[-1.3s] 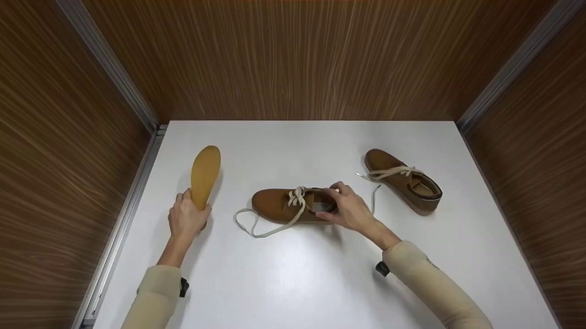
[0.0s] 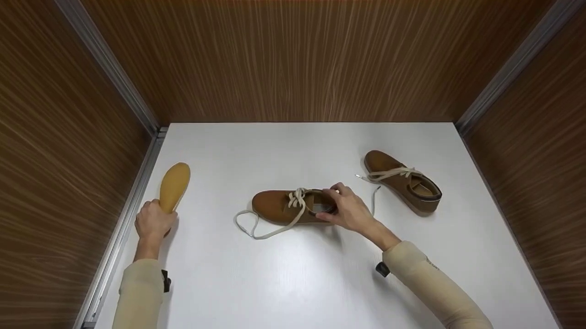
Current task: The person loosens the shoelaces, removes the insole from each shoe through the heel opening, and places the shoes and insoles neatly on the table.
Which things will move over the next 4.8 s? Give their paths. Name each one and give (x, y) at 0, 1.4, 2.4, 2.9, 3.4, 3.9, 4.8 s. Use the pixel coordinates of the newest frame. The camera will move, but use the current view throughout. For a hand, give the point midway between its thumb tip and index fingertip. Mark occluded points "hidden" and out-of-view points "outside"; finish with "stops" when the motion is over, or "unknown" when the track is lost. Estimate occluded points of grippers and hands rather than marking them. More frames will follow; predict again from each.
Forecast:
brown lace-up shoe: (295, 207) (295, 207) (295, 207) (295, 207) (296, 205) (300, 203) (311, 197)
left hand: (173, 208) (180, 200) (254, 201) (270, 205) (271, 202) (275, 197) (287, 186)
right hand: (324, 201) (324, 202) (324, 200) (323, 201) (323, 202) (327, 202) (337, 202)

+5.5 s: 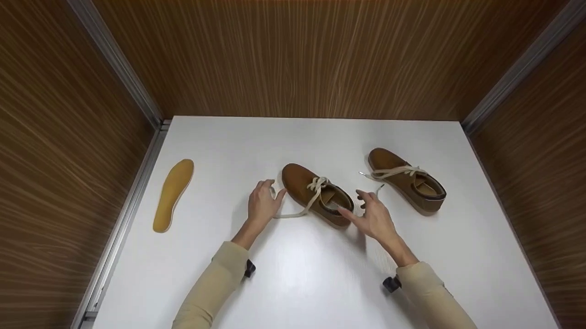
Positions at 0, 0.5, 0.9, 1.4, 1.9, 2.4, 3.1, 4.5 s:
brown lace-up shoe: (317, 195) (317, 195) (317, 195) (317, 195) (319, 194) (324, 190) (333, 184) (333, 162)
left hand: (285, 184) (281, 198) (285, 198) (298, 193) (306, 189) (314, 181) (326, 175) (330, 153)
right hand: (352, 199) (367, 200) (368, 197) (354, 193) (346, 193) (348, 193) (355, 186) (353, 164)

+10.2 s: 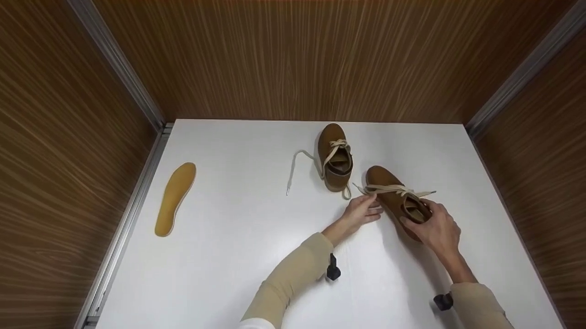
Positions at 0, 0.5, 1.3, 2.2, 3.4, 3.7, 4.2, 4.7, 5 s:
brown lace-up shoe: (399, 200) (397, 209) (387, 219) (353, 220) (327, 219) stops
left hand: (382, 194) (379, 199) (365, 208) (332, 208) (314, 206) (316, 207) (316, 210) (319, 216) (321, 217)
right hand: (418, 208) (415, 216) (406, 229) (372, 230) (341, 232) (338, 234) (340, 228) (347, 215) (341, 214)

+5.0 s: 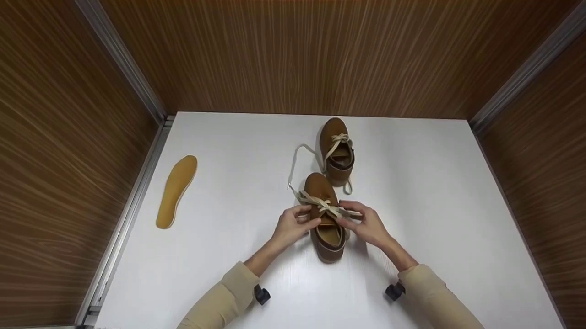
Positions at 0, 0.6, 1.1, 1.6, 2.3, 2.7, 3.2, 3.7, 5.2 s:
left hand: (321, 211) (319, 212) (317, 212) (313, 211) (313, 211) (311, 206) (312, 200) (318, 198) (309, 204)

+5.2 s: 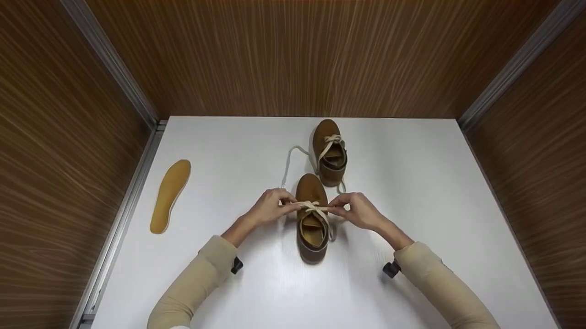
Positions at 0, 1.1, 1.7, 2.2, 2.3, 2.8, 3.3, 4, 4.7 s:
left hand: (303, 205) (291, 203) (293, 208) (309, 206) (309, 206) (308, 203) (297, 206) (287, 209) (280, 210)
right hand: (333, 209) (347, 206) (346, 207) (346, 208) (345, 208) (346, 207) (352, 207) (358, 210) (359, 212)

